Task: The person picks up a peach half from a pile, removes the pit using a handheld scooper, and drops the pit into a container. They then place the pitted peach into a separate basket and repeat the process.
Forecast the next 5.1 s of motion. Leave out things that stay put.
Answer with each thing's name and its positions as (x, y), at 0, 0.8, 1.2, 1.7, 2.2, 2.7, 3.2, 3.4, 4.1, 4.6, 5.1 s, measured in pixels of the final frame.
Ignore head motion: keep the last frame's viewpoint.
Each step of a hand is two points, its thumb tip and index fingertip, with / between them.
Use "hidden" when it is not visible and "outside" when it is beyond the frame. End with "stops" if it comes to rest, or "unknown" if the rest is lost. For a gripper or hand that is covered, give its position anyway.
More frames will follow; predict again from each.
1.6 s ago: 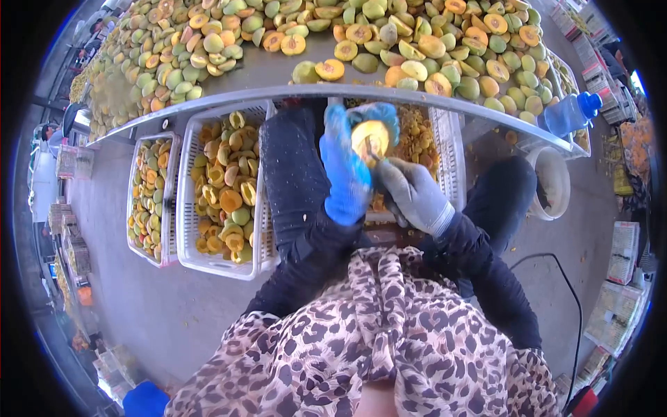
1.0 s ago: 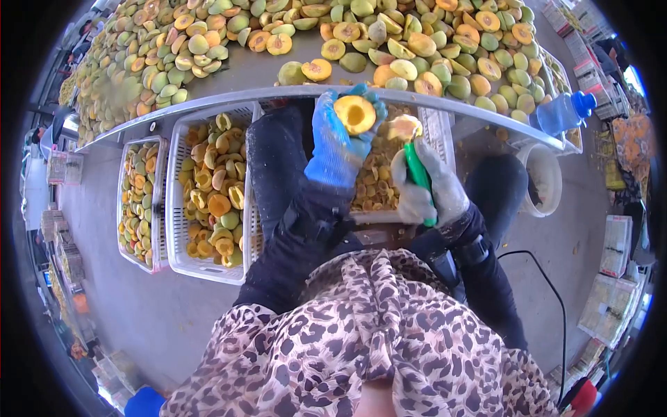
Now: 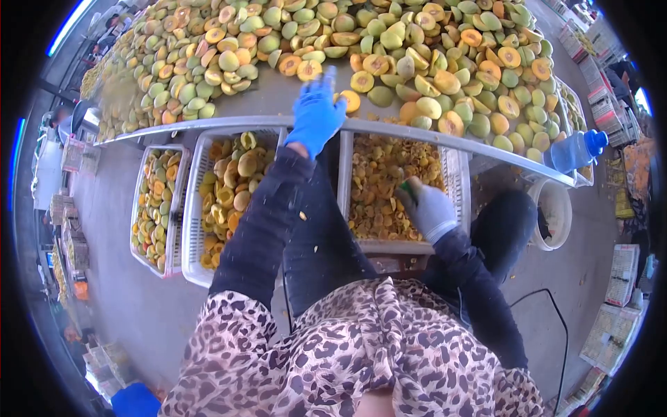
green-handled pit scooper: (405, 189) (391, 185) (416, 228) (423, 187) (428, 184) (412, 197) (401, 156) (401, 178) (398, 226) (434, 182) (441, 188)
peach half: (348, 101) (382, 164) (401, 181) (368, 160) hidden hidden hidden hidden hidden hidden hidden
peach half: (325, 111) (325, 111) (325, 111) (325, 111) (325, 111) (348, 122) (379, 139) (388, 163) (395, 188) (398, 179) (334, 208)
left hand: (337, 95)/(328, 80) (358, 133)/(388, 137) (392, 149)/(413, 165) (346, 136)/(364, 134) (309, 187)/(307, 188) (345, 105)/(328, 93) (387, 129)/(390, 110) (394, 154)/(381, 122) (375, 141)/(406, 154) (381, 151)/(396, 148) (322, 191)/(319, 179)
right hand: (403, 191)/(413, 187) (388, 190)/(385, 194) (410, 203)/(413, 245) (413, 192)/(426, 194) (423, 183)/(437, 184) (408, 199)/(416, 197) (393, 166)/(404, 161) (394, 186)/(410, 184) (394, 205)/(394, 232) (424, 188)/(439, 191) (436, 189)/(448, 190)

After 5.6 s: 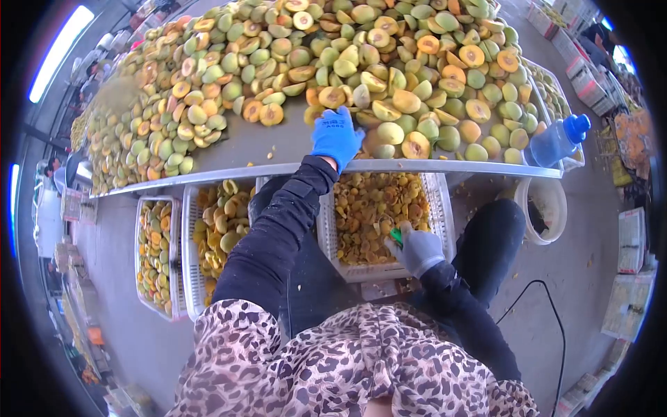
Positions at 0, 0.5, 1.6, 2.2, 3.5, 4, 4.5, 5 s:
green-handled pit scooper: (396, 236) (376, 189) (383, 274) (395, 212) (381, 226) (375, 184) (360, 227) (391, 276)
peach half: (348, 145) (359, 171) (364, 236) (344, 215) hidden hidden hidden hidden
peach half: (314, 115) (314, 115) (314, 115) (314, 115) (314, 115) (323, 132) (346, 213) (357, 208)
left hand: (358, 129)/(342, 107) (322, 140)/(358, 143) (335, 193)/(375, 214) (342, 217)/(343, 193) (281, 145)/(264, 122) (331, 129)/(330, 126) (315, 183)/(346, 191) (341, 175)/(363, 188)
right hand: (390, 238)/(404, 234) (373, 201)/(375, 205) (373, 251)/(385, 285) (382, 218)/(395, 215) (381, 230)/(391, 227) (369, 195)/(377, 193) (355, 237)/(360, 233) (379, 251)/(387, 271)

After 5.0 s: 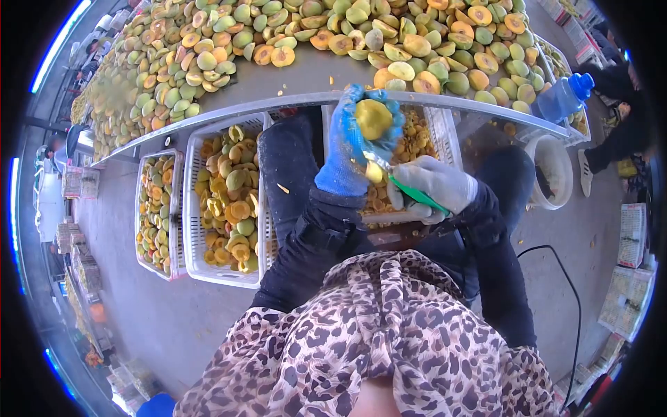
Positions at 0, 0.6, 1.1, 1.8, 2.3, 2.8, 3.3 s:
green-handled pit scooper: (409, 190) (392, 138) (400, 165) (358, 102) (367, 139) (388, 180) (413, 137)
peach half: (373, 118) (375, 142) hidden hidden hidden hidden hidden
peach half: (282, 56) (282, 56) (282, 56) (320, 72) (349, 120) (365, 134) (359, 128)
left hand: (357, 86)/(380, 98) (358, 122)/(366, 122) (253, 100)/(246, 90) (322, 70)/(318, 63) (324, 86)/(352, 90) (352, 93)/(379, 117) (337, 107)/(351, 102)
right hand: (396, 160)/(404, 186) (401, 143)/(413, 150) (396, 166)/(408, 167) (355, 113)/(359, 119) (362, 142)/(367, 149) (377, 151)/(383, 192) (401, 140)/(411, 145)

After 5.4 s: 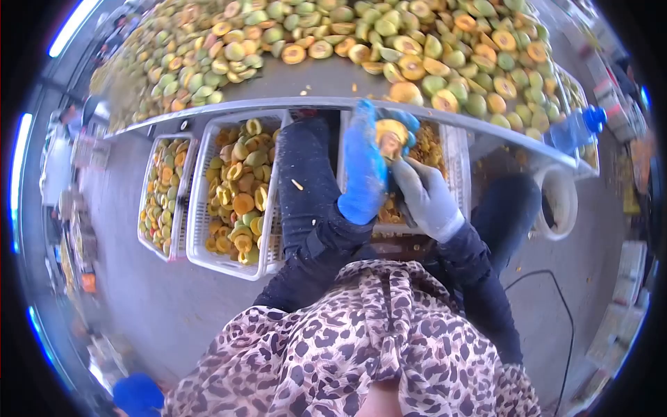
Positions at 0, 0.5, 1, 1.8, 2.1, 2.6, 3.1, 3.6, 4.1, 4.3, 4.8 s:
green-handled pit scooper: (397, 163) (402, 187) (436, 159) (436, 135) (424, 120) (408, 157) (412, 190) (422, 206) (433, 180) (427, 141) (421, 160)
peach half: hidden hidden hidden (395, 62) (399, 96) (392, 134) (393, 144) (409, 161) (401, 129) (408, 141) (392, 153)
left hand: (366, 109)/(402, 119) (374, 111)/(385, 112) (283, 148)/(279, 130) (390, 59)/(387, 59) (368, 81)/(392, 77) (376, 121)/(359, 94) (374, 113)/(402, 104) (415, 125)/(433, 137) (381, 114)/(393, 101) (398, 129)/(411, 113) (378, 151)/(390, 133)
right hand: (400, 165)/(394, 172) (416, 151)/(395, 180) (429, 162)/(436, 169) (433, 138)/(430, 144) (424, 126)/(419, 131) (401, 165)/(406, 166) (410, 166)/(395, 192) (416, 177)/(414, 223) (430, 151)/(414, 166) (423, 145)/(414, 152) (413, 164)/(429, 167)

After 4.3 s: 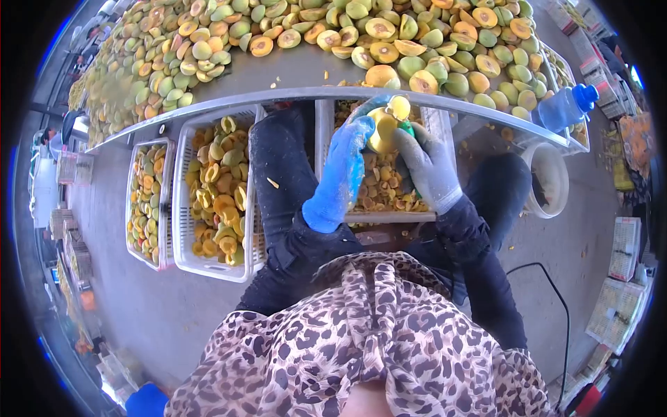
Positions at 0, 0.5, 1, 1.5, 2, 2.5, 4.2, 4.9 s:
green-handled pit scooper: (404, 128) (398, 150) (378, 153) (414, 154) (403, 170) (417, 113) (439, 199) (341, 181)
peach half: (382, 130) (365, 144) (344, 150) (212, 188) hidden hidden hidden hidden
peach half: (382, 77) (382, 77) (382, 77) (382, 77) (376, 67) (365, 53) (408, 178) (262, 207)
left hand: (369, 119)/(384, 99) (348, 145)/(362, 123) (353, 158)/(347, 142) (224, 178)/(211, 174) (390, 72)/(386, 61) (352, 35)/(365, 43) (410, 119)/(418, 135) (274, 213)/(200, 134)
right hand: (399, 133)/(390, 141) (390, 154)/(408, 156) (383, 159)/(392, 160) (406, 154)/(421, 155) (397, 173)/(411, 176) (413, 119)/(418, 116) (442, 182)/(437, 203) (274, 187)/(280, 227)

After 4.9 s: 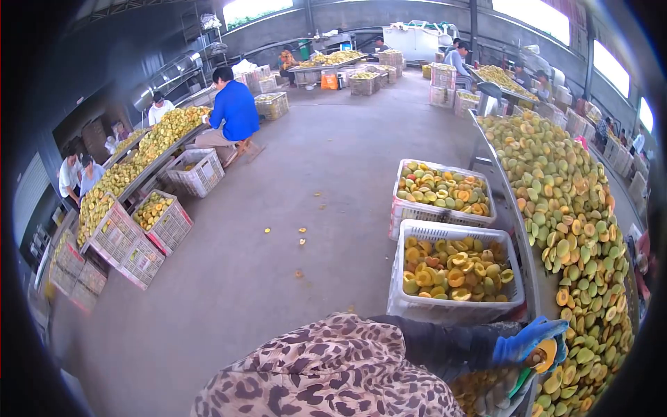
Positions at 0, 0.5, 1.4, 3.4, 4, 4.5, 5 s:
green-handled pit scooper: (521, 379) outside outside (512, 409) (499, 416) outside outside
peach half: hidden hidden (561, 347) (538, 393) (535, 404) (532, 413) (527, 383)
left hand: (540, 359)/(568, 323) (560, 327)/(553, 349) (508, 309)/(511, 303) (559, 383)/(538, 399) (550, 396)/(529, 404) (552, 398)/(539, 413) (547, 368)/(539, 383)
right hand: (518, 346)/(494, 349) (527, 410)/(510, 414) (502, 416)/outside (528, 401)/(531, 389) (516, 413)/(494, 414) outside outside

